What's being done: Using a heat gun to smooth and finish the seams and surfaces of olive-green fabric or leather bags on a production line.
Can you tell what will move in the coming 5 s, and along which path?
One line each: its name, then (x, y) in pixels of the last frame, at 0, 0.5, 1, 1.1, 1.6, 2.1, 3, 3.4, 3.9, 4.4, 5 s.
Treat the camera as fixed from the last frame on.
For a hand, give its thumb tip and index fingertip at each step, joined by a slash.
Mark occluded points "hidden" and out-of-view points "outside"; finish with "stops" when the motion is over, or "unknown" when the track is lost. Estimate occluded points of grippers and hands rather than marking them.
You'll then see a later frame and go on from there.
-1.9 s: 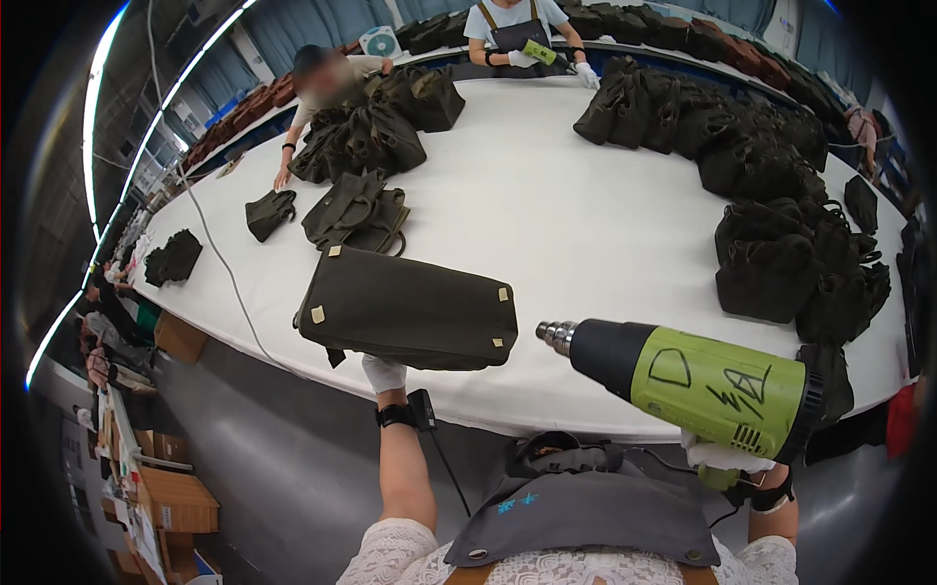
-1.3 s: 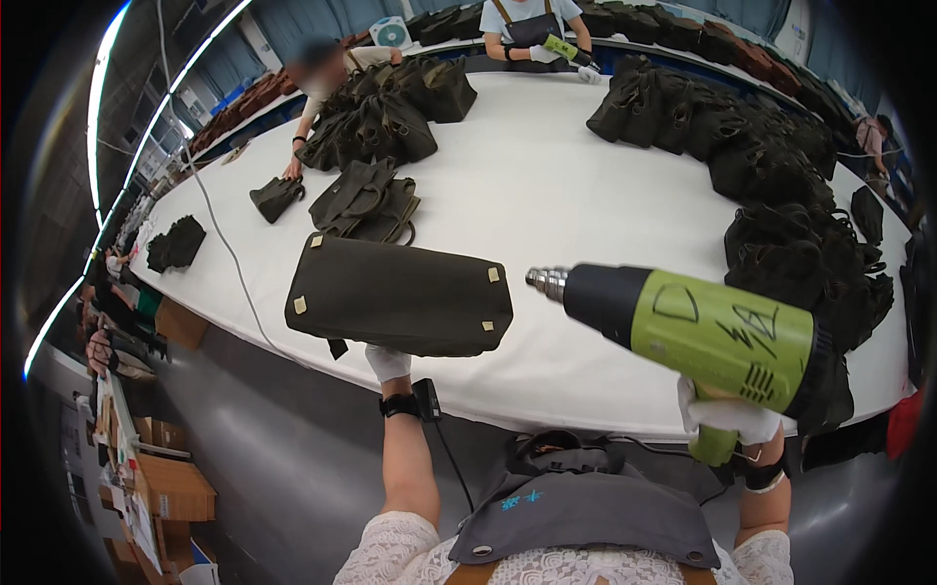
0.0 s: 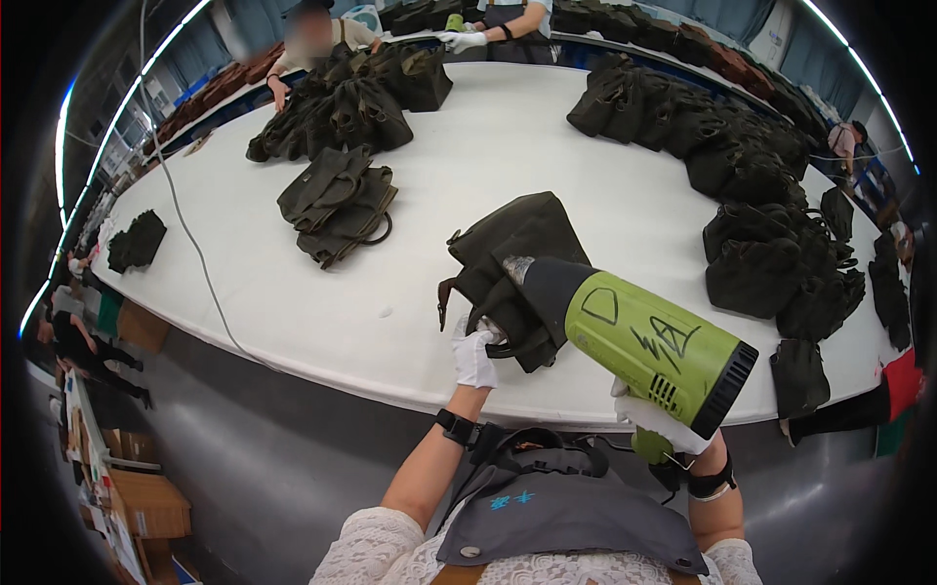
green and black heat gun: (632, 339) (736, 395) (874, 458) (889, 432) hidden hidden (872, 311) (872, 340) (799, 257) (771, 269) (623, 325)
olive-green handbag: (518, 271) (548, 273) (748, 319) (748, 309) stops
olive-green handbag: (329, 187) (329, 187) (329, 187) (329, 187) (329, 187) (324, 190) (448, 201) (537, 300) (548, 293) (515, 306) (502, 344)
left hand: (488, 335)/(478, 316) (504, 317)/(509, 299) (776, 277)/(773, 279) (788, 269)/(791, 257) (450, 235)/(445, 226) (366, 210)/(367, 210) (367, 198)/(374, 211) (465, 306)/(450, 308) (511, 365)/(500, 345) (537, 331)/(531, 313) (420, 365)/(412, 352)
right hand: (622, 405)/(626, 372) (712, 447)/(710, 429) (843, 448)/(848, 413) (840, 390)/(836, 352) (805, 332)/(792, 286) (741, 284)/(735, 225) (819, 389)/(827, 308) (822, 396)/(834, 330) (649, 284)/(627, 206) (549, 249)/(526, 182) (606, 407)/(606, 387)

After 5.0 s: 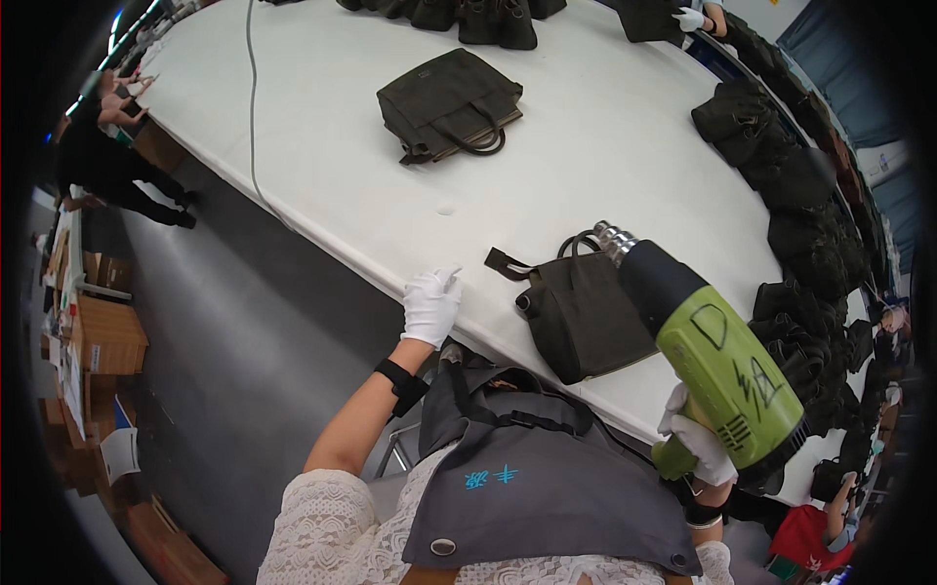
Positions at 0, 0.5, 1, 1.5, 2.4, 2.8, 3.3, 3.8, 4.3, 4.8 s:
green and black heat gun: (713, 355) (598, 336) (570, 291) (637, 282) (592, 275) (585, 298) (625, 275) (675, 313) (785, 402) (858, 446)
olive-green handbag: (589, 314) (589, 314) (589, 314) (589, 314) (589, 314) (589, 314) (589, 314) (589, 314) (603, 318) (674, 205)
left hand: (460, 284)/(456, 267) (408, 253)/(403, 238) (398, 248)/(398, 233) (512, 257)/(508, 239) (424, 248)/(416, 235) (423, 252)/(420, 239) (425, 250)/(414, 234) (424, 245)/(411, 233) (591, 252)/(585, 247) (677, 267)/(676, 264)
right hand: (662, 423)/(671, 405) (586, 399)/(587, 376) (561, 355)/(562, 350) (599, 322)/(594, 302) (584, 336)/(585, 332) (575, 359)/(577, 355) (607, 336)/(609, 331) (658, 385)/(656, 363) (730, 397)/(732, 371) (763, 378)/(775, 325)

